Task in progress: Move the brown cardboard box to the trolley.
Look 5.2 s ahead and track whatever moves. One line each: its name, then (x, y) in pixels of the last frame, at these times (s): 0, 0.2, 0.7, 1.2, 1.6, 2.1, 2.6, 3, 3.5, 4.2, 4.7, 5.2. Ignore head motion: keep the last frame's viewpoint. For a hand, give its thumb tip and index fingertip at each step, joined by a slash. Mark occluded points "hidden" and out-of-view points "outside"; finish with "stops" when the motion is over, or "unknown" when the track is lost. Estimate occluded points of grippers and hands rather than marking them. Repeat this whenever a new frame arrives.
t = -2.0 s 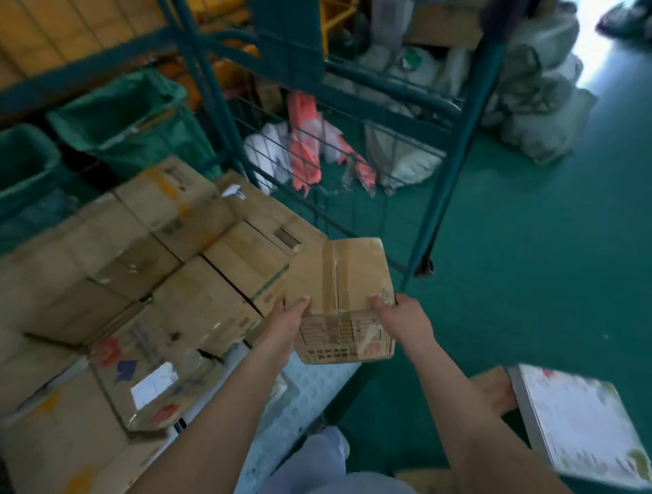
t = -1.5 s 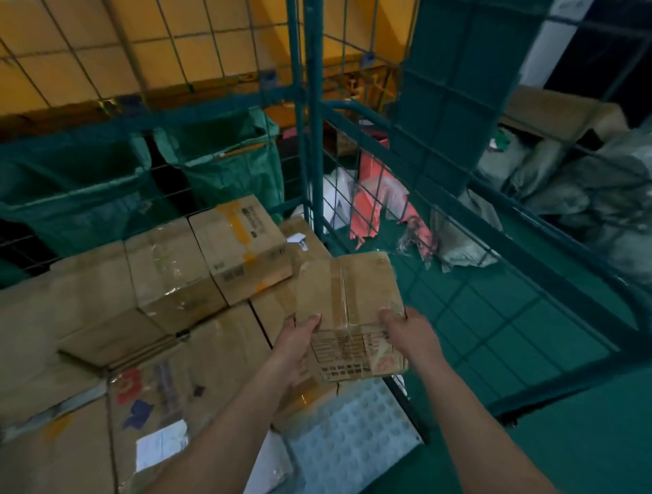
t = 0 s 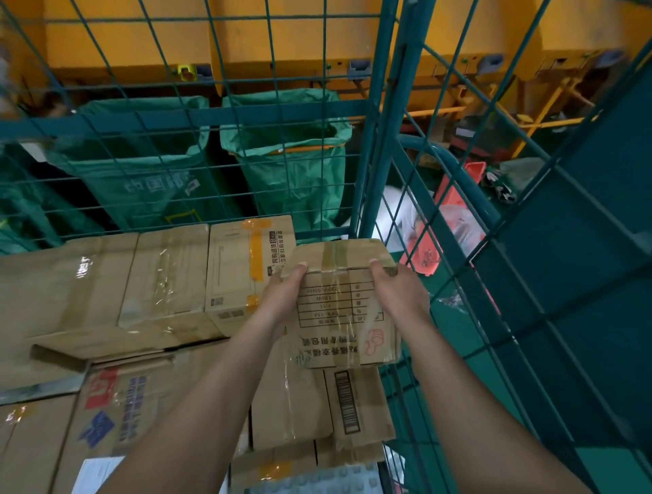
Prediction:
brown cardboard box with clear tape and printed table: (341, 303) (340, 315) (235, 422) outside outside outside (1, 405) outside outside outside hidden hidden
left hand: (303, 257)/(290, 272) (302, 291)/(288, 297) (143, 420)/(158, 431) outside outside outside outside outside outside unknown
right hand: (375, 258)/(380, 277) (374, 289)/(381, 303) (236, 381)/(267, 383) outside outside outside outside outside outside unknown

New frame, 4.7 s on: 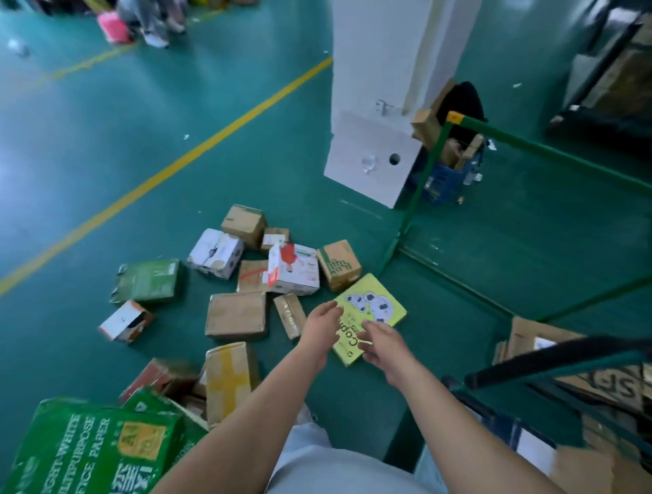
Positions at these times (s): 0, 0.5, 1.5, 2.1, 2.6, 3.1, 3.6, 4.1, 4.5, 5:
left hand: (340, 313)/(340, 305) (261, 288)/(263, 284) (256, 287)/(255, 286) (195, 282)/(198, 284) (161, 326)/(163, 325) (193, 388)/(195, 387) (205, 490)/(212, 488) (219, 441)/(226, 441) (230, 409)/(236, 414) (227, 425)/(243, 426)
right hand: (363, 323)/(359, 329) (289, 278)/(286, 283) (278, 264)/(278, 272) (207, 264)/(211, 273) (158, 292)/(164, 299) (185, 357)/(190, 361) (216, 449)/(222, 450) (219, 401)/(218, 399) (223, 363)/(219, 343) (228, 366)/(233, 351)

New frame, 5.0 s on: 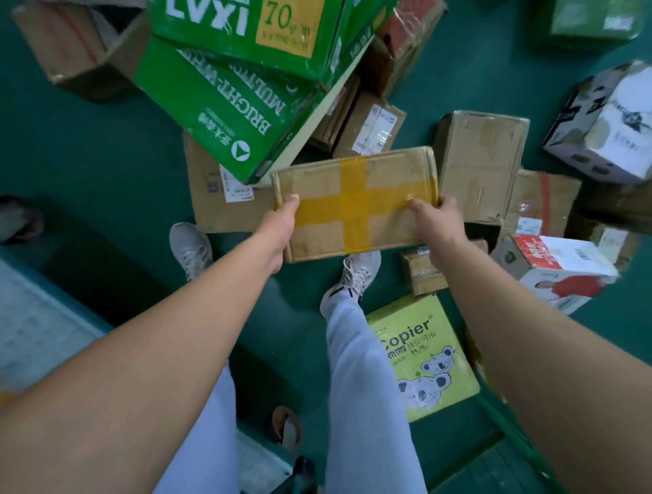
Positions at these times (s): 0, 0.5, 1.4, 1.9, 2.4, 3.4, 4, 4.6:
brown cardboard box with yellow tape cross: (354, 204) (29, 368) hidden hidden hidden outside outside outside
left hand: (296, 194)/(292, 212) outside unknown
right hand: (406, 199)/(429, 200) outside/(228, 238) unknown

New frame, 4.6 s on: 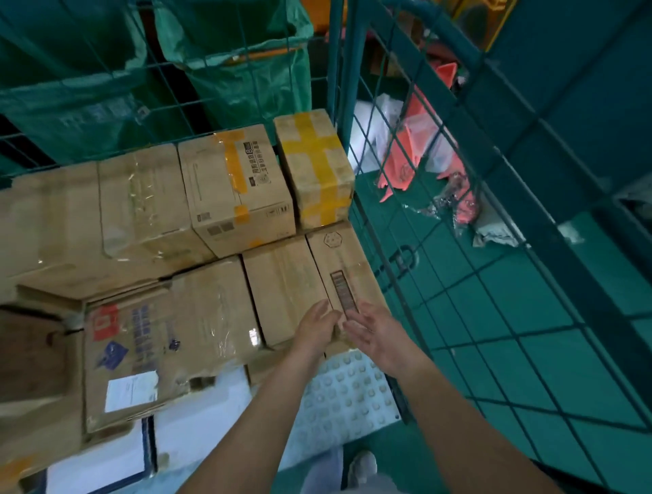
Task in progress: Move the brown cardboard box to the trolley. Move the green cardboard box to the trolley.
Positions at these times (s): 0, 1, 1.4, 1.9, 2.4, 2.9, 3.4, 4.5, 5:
left hand: (339, 309)/(328, 298) outside outside outside outside outside outside outside outside
right hand: (360, 306)/(356, 306) outside outside outside outside outside outside outside outside

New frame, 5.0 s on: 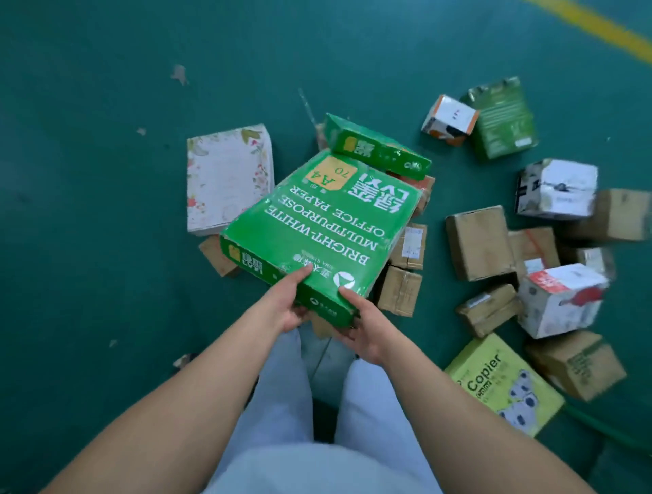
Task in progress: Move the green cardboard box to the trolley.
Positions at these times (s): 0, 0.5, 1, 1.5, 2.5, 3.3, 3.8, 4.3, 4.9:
green A4 office paper box: (324, 232) (316, 254) (222, 429) outside outside outside outside outside outside
left hand: (318, 270)/(321, 284) (266, 356)/(284, 363) outside outside outside outside outside outside outside
right hand: (337, 291)/(333, 301) (380, 265)/(377, 279) (285, 414)/(298, 400) outside outside outside outside outside outside

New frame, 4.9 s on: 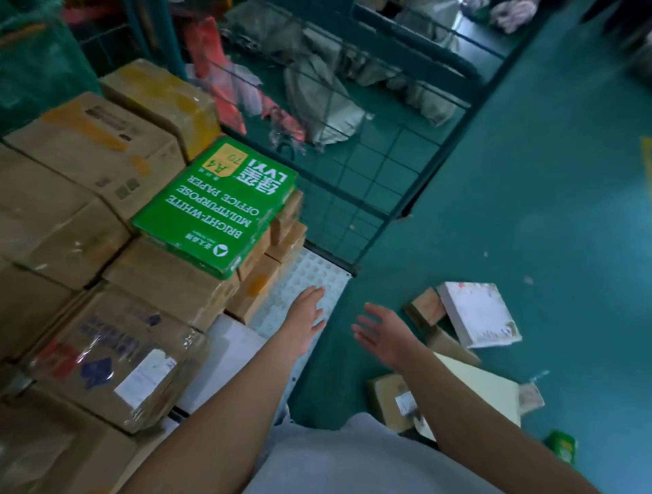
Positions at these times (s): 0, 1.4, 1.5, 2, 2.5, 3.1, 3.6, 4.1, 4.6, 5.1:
green A4 office paper box: (560, 446) (560, 446) (560, 446) (560, 446) (560, 446) (560, 446) outside outside (598, 473) (518, 403)
left hand: (325, 288)/(319, 287) outside/(635, 489) outside/(644, 489) outside outside outside outside/(571, 493) outside/(580, 487) (642, 454)/(617, 454) (502, 376)/(485, 376)
right hand: (366, 308)/(362, 310) outside outside outside outside outside outside outside outside outside

